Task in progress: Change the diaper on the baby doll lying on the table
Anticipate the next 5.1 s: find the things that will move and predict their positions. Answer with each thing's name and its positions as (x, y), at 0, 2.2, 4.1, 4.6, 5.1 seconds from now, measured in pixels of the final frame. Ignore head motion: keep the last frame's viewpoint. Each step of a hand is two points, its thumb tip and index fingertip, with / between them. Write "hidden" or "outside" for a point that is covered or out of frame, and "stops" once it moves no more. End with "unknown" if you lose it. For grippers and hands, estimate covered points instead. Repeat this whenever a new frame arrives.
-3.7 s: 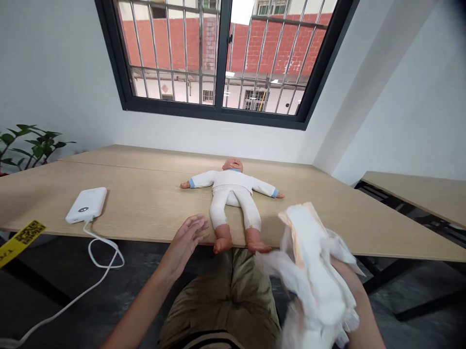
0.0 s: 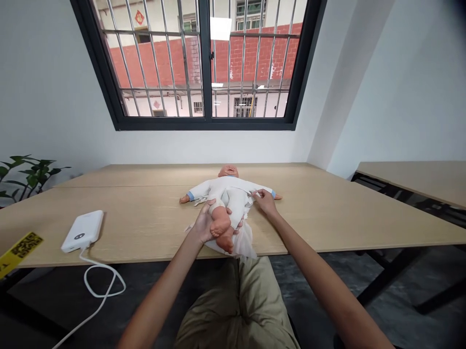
white disposable diaper: (237, 231) (228, 228) (228, 200) (228, 200) (232, 203)
left hand: (217, 201)/(228, 211) (204, 215)/(204, 207) (222, 189)/(218, 192) (209, 176)/(208, 183) (244, 211)/(249, 198)
right hand: (253, 194)/(254, 194) (256, 209)/(254, 208) (237, 190)/(242, 194) unknown

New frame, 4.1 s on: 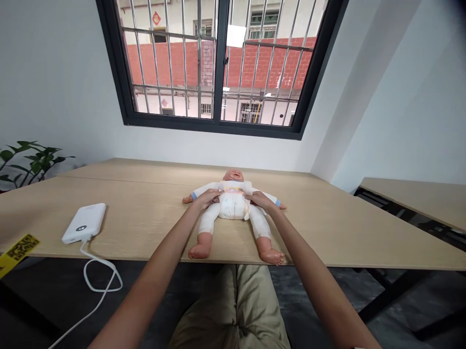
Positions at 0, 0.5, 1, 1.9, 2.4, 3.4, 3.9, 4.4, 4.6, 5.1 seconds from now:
left hand: (227, 193)/(223, 196) (215, 179)/(213, 185) (249, 217)/(254, 205) (248, 216)/(254, 204) (249, 221)/(255, 206) (249, 221)/(255, 207) (249, 222)/(256, 209) (250, 221)/(254, 203) (249, 222)/(248, 196) (248, 219)/(247, 202)

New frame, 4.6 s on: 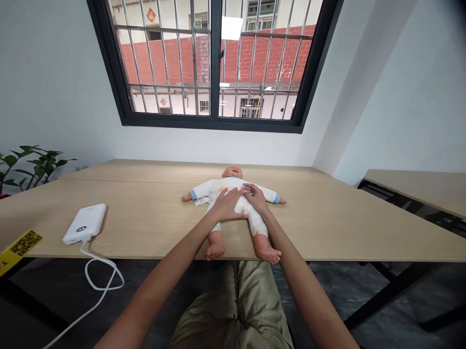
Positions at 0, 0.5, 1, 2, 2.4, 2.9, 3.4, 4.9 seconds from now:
left hand: (248, 218)/(247, 192) (247, 215)/(246, 198) (202, 193)/(202, 193) unknown
right hand: (243, 191)/(243, 186) (243, 194)/(242, 189) (243, 190)/(242, 189) (245, 193)/(243, 189) (230, 191)/(228, 189) (220, 192)/(220, 190) (229, 188)/(232, 185) (265, 184)/(263, 182)

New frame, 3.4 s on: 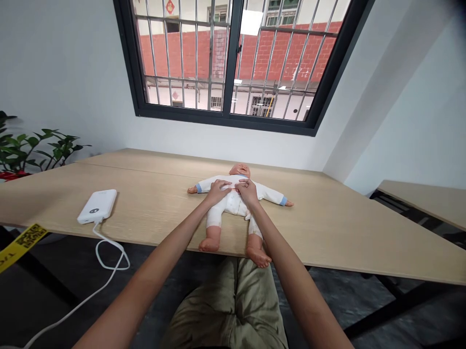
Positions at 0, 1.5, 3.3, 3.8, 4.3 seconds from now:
left hand: (231, 189)/(233, 185) (230, 191)/(237, 193) (240, 192)/(235, 185) stops
right hand: (236, 185)/(239, 182) (274, 184)/(271, 183) (247, 193)/(248, 190) (247, 190)/(248, 195) (252, 188)/(251, 186)

